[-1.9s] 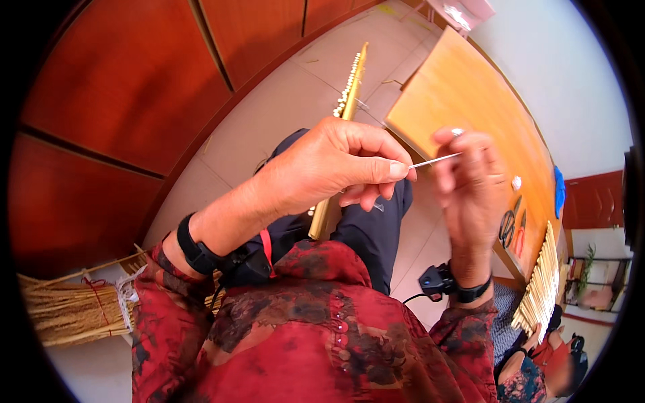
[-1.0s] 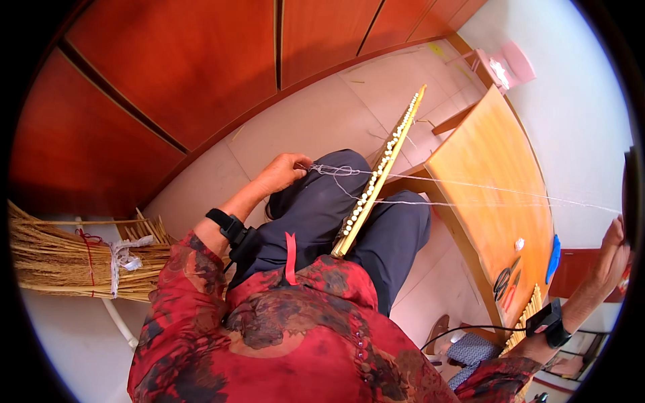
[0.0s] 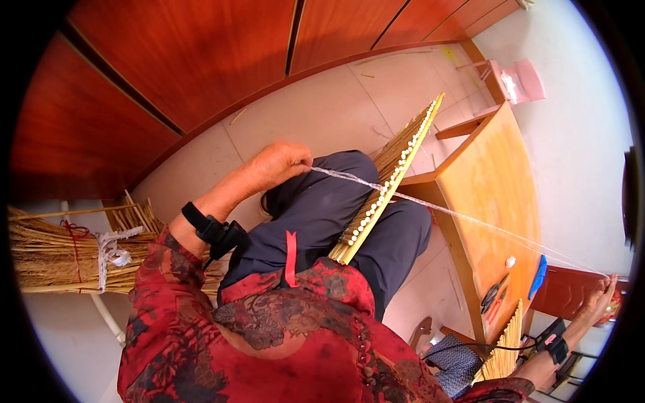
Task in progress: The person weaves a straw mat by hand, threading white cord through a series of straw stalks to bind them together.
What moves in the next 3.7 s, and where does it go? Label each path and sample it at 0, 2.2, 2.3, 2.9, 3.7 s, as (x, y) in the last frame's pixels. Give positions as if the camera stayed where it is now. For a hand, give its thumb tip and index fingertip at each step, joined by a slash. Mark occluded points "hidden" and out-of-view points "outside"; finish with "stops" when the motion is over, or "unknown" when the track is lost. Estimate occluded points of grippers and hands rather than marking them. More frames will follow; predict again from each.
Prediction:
white cord: (433, 207) (426, 230) (426, 229) (417, 224) (385, 232)
left hand: (305, 168)/(305, 165) (296, 166)/(296, 168) (297, 166)/(297, 168) (269, 131)/(272, 132) (227, 120)/(234, 114)
right hand: (612, 282)/(612, 275) (591, 317)/(589, 317) (590, 317)/(589, 317) (585, 325)/(582, 326) (582, 335)/(578, 336)

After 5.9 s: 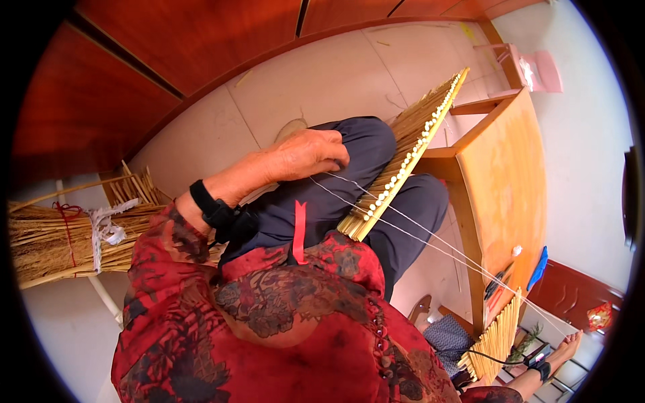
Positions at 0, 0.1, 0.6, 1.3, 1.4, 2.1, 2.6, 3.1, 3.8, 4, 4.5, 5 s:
white cord: (433, 237) (434, 239) (429, 234) (401, 216) (400, 213) (421, 211) (423, 283) (466, 308) (460, 284) (460, 280) (467, 278) (468, 275)
left hand: (334, 166)/(340, 162) (336, 176)/(343, 171) (319, 169)/(322, 166) (247, 131)/(244, 134) (243, 133)/(242, 133) (194, 108)/(193, 106) (171, 151)/(170, 155) (452, 191)/(468, 173) (482, 215)/(477, 219) (475, 208)/(472, 212) (475, 211)/(471, 216) (481, 213)/(474, 218)
right hand: (581, 329)/(578, 328) (581, 332)/(577, 330) (577, 336)/(574, 334) (579, 340)/(576, 338) (580, 338)/(577, 337) (589, 329)/(584, 332) (578, 334)/(579, 327) (519, 269)/(514, 266) (492, 218)/(483, 212) (493, 216)/(484, 209) (477, 227)/(483, 202) (482, 221)/(480, 219)

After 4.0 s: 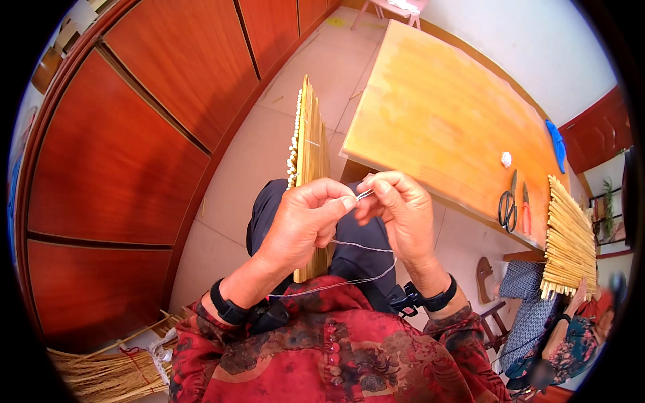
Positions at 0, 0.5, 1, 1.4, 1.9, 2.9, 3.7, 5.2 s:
white cord: (391, 267) (390, 262) (387, 260) (383, 258) (374, 261) (368, 261) (364, 262) (361, 261)
left hand: (347, 197)/(351, 201) (342, 202)/(348, 207) (346, 199)/(352, 207) (339, 193)/(343, 198) (324, 193)/(329, 187) (317, 203)/(331, 209) (322, 209)/(328, 215) (316, 203)/(332, 214)
right hand: (382, 183)/(368, 186) (360, 212)/(350, 185) (367, 200)/(363, 200) (382, 184)/(376, 188) (334, 214)/(335, 203) (342, 196)/(336, 195) (333, 207)/(336, 189) (342, 210)/(322, 197)

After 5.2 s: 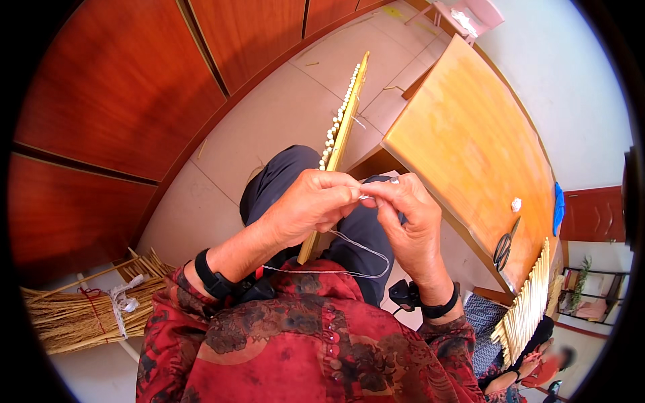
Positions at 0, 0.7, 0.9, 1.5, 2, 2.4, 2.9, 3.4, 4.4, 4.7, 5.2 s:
left hand: (359, 188)/(368, 204) (361, 200)/(367, 208) (362, 206)/(364, 211) (360, 211)/(367, 215) (361, 214)/(368, 219) (361, 218)/(365, 221) (362, 214)/(366, 220) (357, 208)/(363, 216) (352, 212)/(358, 220) (349, 204)/(358, 212) (342, 194)/(345, 200)
right hand: (378, 202)/(369, 184) (375, 202)/(374, 193) (372, 204)/(373, 201) (374, 205)/(375, 205) (372, 209)/(374, 209) (372, 210)/(372, 209) (378, 212)/(374, 210) (383, 202)/(376, 204) (387, 192)/(381, 193) (382, 192)/(377, 192) (373, 192)/(369, 194)

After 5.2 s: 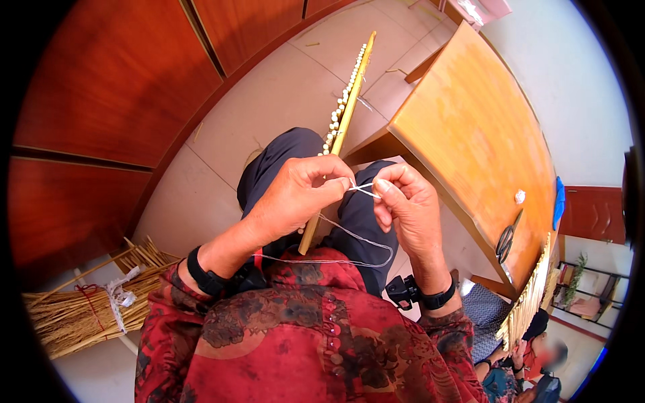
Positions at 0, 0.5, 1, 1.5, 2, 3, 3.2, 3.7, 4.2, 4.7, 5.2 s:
white cord: (390, 250) (392, 250) (399, 251) (379, 236) (377, 234) (367, 226) stops
left hand: (347, 182)/(350, 188) (339, 165)/(345, 177) (354, 163)/(356, 169) (354, 119)/(354, 116) (353, 107)/(350, 104) (333, 100)/(330, 97) (335, 113)/(330, 112) (357, 143)/(353, 141) (350, 159)/(347, 152) (344, 158)/(342, 152) (341, 155)/(338, 151)
right hand: (381, 180)/(376, 182) (384, 175)/(379, 176) (374, 169)/(370, 168) (399, 127)/(399, 120) (385, 120)/(390, 109) (359, 114)/(361, 109) (358, 113)/(360, 108) (354, 105)/(358, 104) (357, 106)/(363, 104) (353, 108)/(356, 109) (357, 109)/(360, 110)

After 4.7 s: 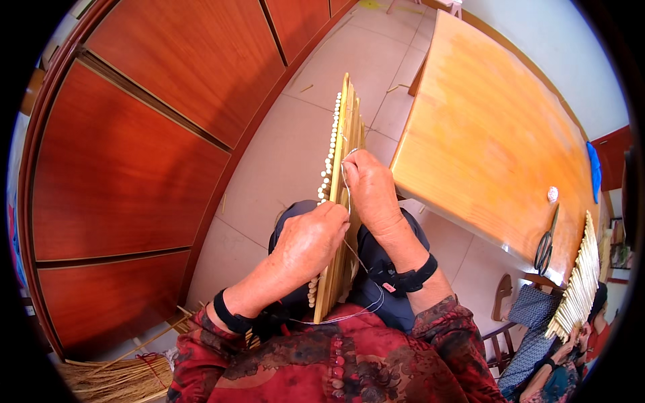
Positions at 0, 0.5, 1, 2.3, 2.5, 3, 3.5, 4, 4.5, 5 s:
white cord: (376, 285) (377, 285) (376, 285) (369, 321) (359, 350) (421, 316) (392, 287) (419, 293) (409, 291) (423, 281)
left hand: (344, 228)/(341, 222) (341, 227)/(337, 223) (333, 224)/(328, 223) (309, 228)/(326, 231) (368, 262)/(390, 260) (241, 215)/(279, 220) (163, 154)/(174, 151) (167, 139)/(174, 136) (175, 144)/(182, 142) (282, 217)/(315, 231)
right hand: (347, 165)/(351, 164) (351, 165)/(355, 165) (347, 162)/(352, 162) (393, 317)/(383, 325) (411, 299)/(391, 275) (470, 316)/(457, 319) (512, 310)/(509, 310) (532, 332)/(536, 328) (530, 318)/(530, 308) (526, 320)/(526, 318)

